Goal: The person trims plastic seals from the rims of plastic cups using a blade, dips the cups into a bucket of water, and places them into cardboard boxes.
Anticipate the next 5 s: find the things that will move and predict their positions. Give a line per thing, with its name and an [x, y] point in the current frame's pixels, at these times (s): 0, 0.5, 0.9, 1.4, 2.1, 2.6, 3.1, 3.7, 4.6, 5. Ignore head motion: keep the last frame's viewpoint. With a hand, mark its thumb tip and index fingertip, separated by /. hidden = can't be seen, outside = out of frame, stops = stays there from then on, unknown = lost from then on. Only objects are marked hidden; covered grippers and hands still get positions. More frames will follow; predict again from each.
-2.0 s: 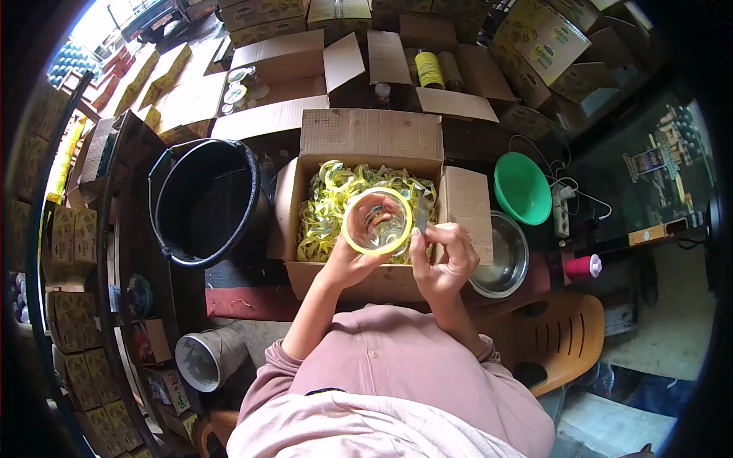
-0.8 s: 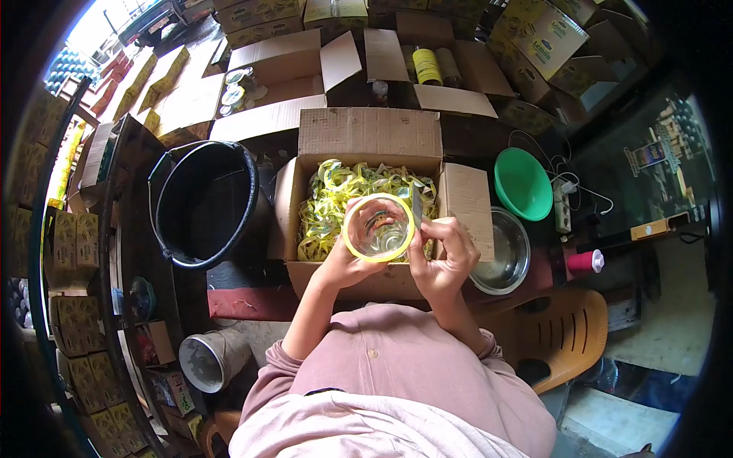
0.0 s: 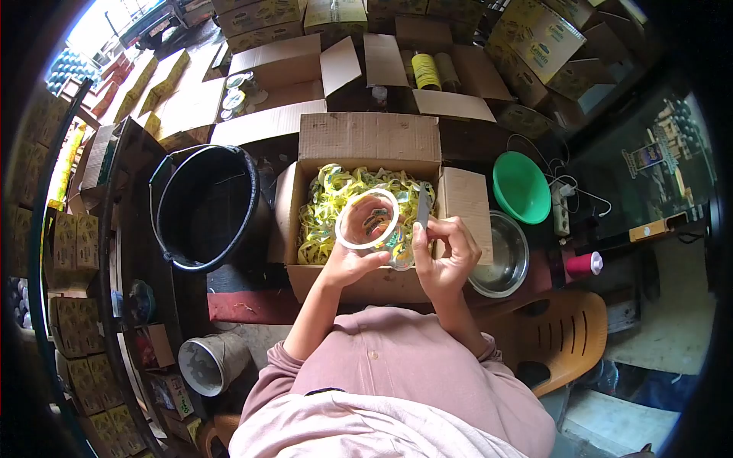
flat metal blade: [421, 212] [413, 214] [413, 215] [413, 217] [418, 211] [411, 217] [418, 214] [416, 218] [404, 212] [406, 219]
left hand: [390, 255]/[379, 200] [399, 261]/[379, 203] [400, 267]/[382, 209] [394, 275]/[384, 210] [390, 253]/[367, 197] [401, 249]/[374, 199] [402, 261]/[374, 202] [401, 262]/[368, 197] [391, 261]/[366, 193] [394, 253]/[360, 189]
right hand: [417, 228]/[425, 228] [410, 235]/[417, 232] [411, 235]/[416, 230] [413, 238]/[419, 233] [417, 230]/[423, 229] [411, 234]/[417, 231] [418, 232]/[424, 229] [415, 238]/[418, 227] [410, 228]/[409, 218] [407, 235]/[410, 230]

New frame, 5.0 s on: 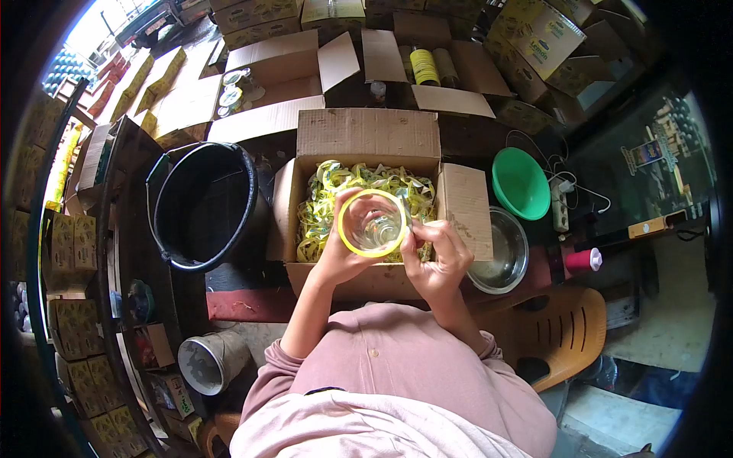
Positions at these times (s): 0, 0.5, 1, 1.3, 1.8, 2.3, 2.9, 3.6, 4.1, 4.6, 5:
clear printed plastic cup with yellow rim: [372, 224] [382, 240] [382, 246] [372, 227] [371, 227] [343, 259] [381, 293] [359, 289] [375, 295] [379, 298] [361, 284]
flat metal blade: [408, 216] [412, 215] [411, 215] [418, 220] [427, 203] [412, 220] [438, 238] [506, 245] [497, 245] [495, 248] [466, 275]
left hand: [395, 250]/[361, 186] [394, 274]/[377, 201] [396, 280]/[384, 206] [389, 260]/[355, 188] [388, 256]/[358, 191] [302, 255]/[350, 197] [378, 325]/[402, 233] [373, 319]/[367, 235] [392, 323]/[382, 245] [400, 325]/[379, 248] [388, 298]/[355, 242]
right hand: [409, 232]/[412, 228] [420, 233]/[420, 224] [417, 231]/[418, 224] [420, 237]/[424, 233] [423, 225]/[431, 218] [417, 233]/[420, 208] [448, 251]/[456, 228] [498, 249]/[510, 243] [498, 248]/[503, 238] [487, 258]/[498, 243] [463, 251]/[475, 242]

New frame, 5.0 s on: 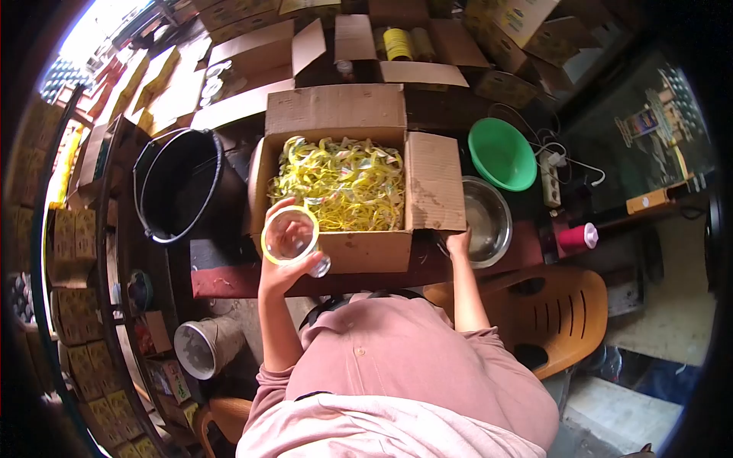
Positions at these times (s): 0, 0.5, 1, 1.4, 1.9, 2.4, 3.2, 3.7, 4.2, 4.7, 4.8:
clear printed plastic cup with yellow rim: [294, 239] [258, 222] [176, 184] [175, 190] [162, 168] [335, 49] [346, 69] stops
clear printed plastic cup with yellow lemon seal: [213, 87] [213, 87] [213, 87] [213, 87] [213, 87] [213, 87] [213, 87] [212, 89] [226, 81] [173, 123] [171, 165]
left hand: [321, 254]/[292, 200] [253, 222]/[240, 188] [159, 192]/[171, 177] [164, 196]/[182, 177] [123, 235]/[144, 209] [159, 200]/[151, 196] [152, 200]/[149, 203] [153, 198]/[149, 203] [159, 202]/[151, 205] [179, 195]/[145, 186] [205, 201]/[168, 174]
right hand: [438, 223]/[452, 214] [440, 224]/[453, 216] [482, 205]/[504, 186] [176, 198]/[165, 158] [167, 179]/[167, 159] [336, 42]/[349, 31] [248, 67]/[253, 50] [204, 103]/[220, 76] [216, 89]/[233, 69] [177, 147]/[172, 91] [173, 193]/[165, 132]

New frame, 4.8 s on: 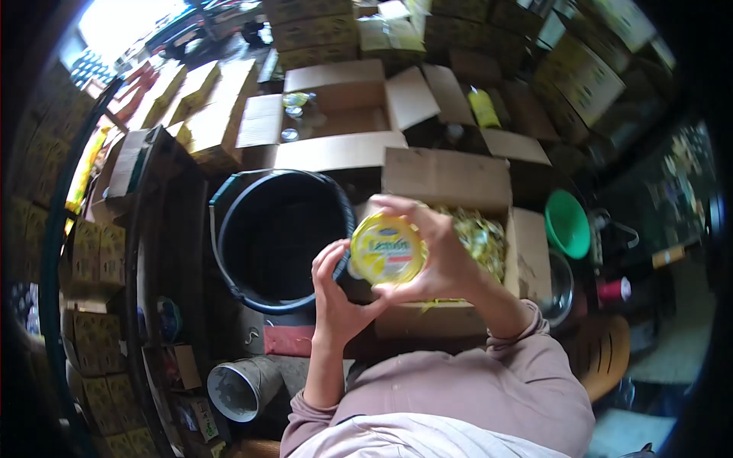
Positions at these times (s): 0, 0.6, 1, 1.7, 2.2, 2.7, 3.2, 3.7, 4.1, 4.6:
flat metal blade: hidden [536, 309] [527, 302] [313, 250] [280, 266] [281, 267] [288, 266] [319, 263] [318, 220] [280, 250]
clear printed plastic cup with yellow lemon seal: [386, 251] [300, 289] [282, 251] [293, 261] [293, 262] [294, 261] [295, 260] [295, 259] [288, 250] [287, 252]
left hand: [384, 285]/[343, 249] [306, 284]/[293, 263] [303, 258]/[288, 245] [311, 276]/[302, 257] [314, 280]/[300, 250] [315, 279]/[302, 250] [312, 278]/[302, 252] [315, 273]/[301, 248] [311, 268]/[288, 244] [310, 262]/[275, 241]
right hand: [383, 286]/[378, 202] [534, 306]/[540, 305] [535, 300]/[537, 298] [349, 263]/[330, 251] [315, 270]/[294, 268] [319, 272]/[298, 271] [324, 268]/[306, 270] [352, 262]/[338, 263] [351, 226]/[331, 218] [304, 264]/[294, 254]

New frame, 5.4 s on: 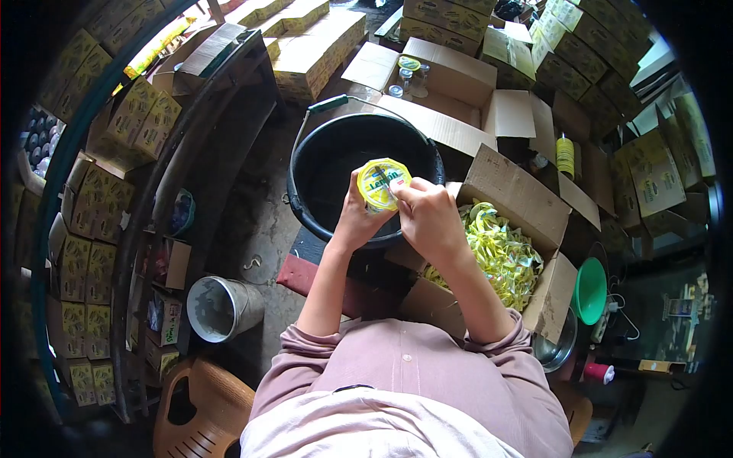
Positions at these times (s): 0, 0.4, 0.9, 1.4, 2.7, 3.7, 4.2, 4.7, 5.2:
flat metal blade: [386, 179] [391, 187] [396, 196] [419, 217] [517, 323] [535, 324] [533, 323] [537, 321] [543, 318]
clear printed plastic cup with yellow lemon seal: [383, 187] [385, 188] [384, 187] [386, 188] [359, 196] [345, 150] [326, 210] [336, 191] [338, 215]
left hand: [399, 205]/[378, 171] [401, 206]/[379, 170] [396, 206]/[377, 172] [392, 204]/[375, 171] [369, 203]/[382, 176] [361, 145]/[368, 129] [343, 230]/[321, 204] [357, 209]/[335, 166] [359, 228]/[338, 192]
right hand: [404, 204]/[395, 190] [408, 206]/[400, 195] [424, 218]/[410, 209] [437, 240]/[429, 224] [521, 339]/[525, 326] [537, 339]/[542, 327] [534, 337]/[540, 325] [536, 338]/[544, 324] [540, 336]/[550, 323]

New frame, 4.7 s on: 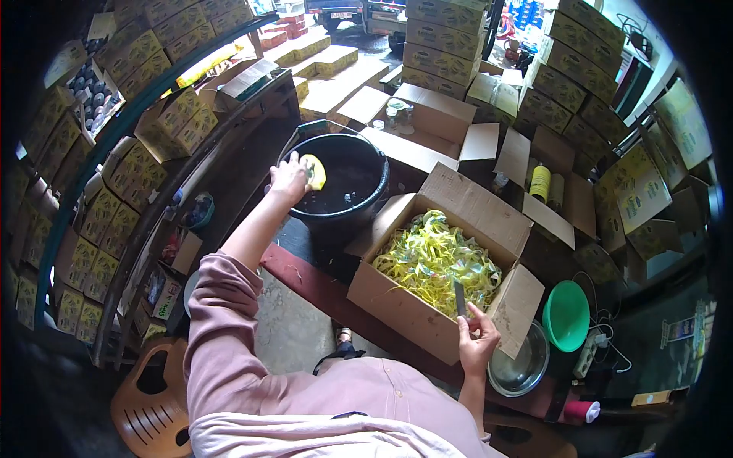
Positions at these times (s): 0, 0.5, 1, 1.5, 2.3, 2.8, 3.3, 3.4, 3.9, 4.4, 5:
flat metal blade: [460, 300] [468, 298] [466, 293] [489, 291] [494, 248] [479, 235] [481, 237] [481, 239] [485, 250] [487, 245] [480, 247]
clear printed plastic cup with yellow lemon seal: [299, 176] [298, 193] [295, 197] [312, 190] [438, 234] [457, 236] [459, 237] [460, 240] [459, 261] [460, 259] [463, 252]
left hand: [312, 191]/[301, 160] [310, 204]/[301, 178] [310, 210]/[293, 189] [318, 199]/[310, 178] [437, 256]/[439, 220] [454, 261]/[456, 217] [460, 263]/[458, 224] [461, 265]/[462, 228] [455, 287]/[469, 255] [459, 275]/[470, 236] [460, 278]/[467, 239]
right hand: [462, 320]/[470, 305] [467, 319]/[477, 304] [465, 314]/[473, 300] [484, 310]/[490, 298] [510, 267]/[512, 258] [498, 253]/[499, 242] [500, 255]/[500, 243] [500, 255]/[497, 243] [492, 258]/[496, 236] [499, 253]/[501, 233] [496, 250]/[494, 231]

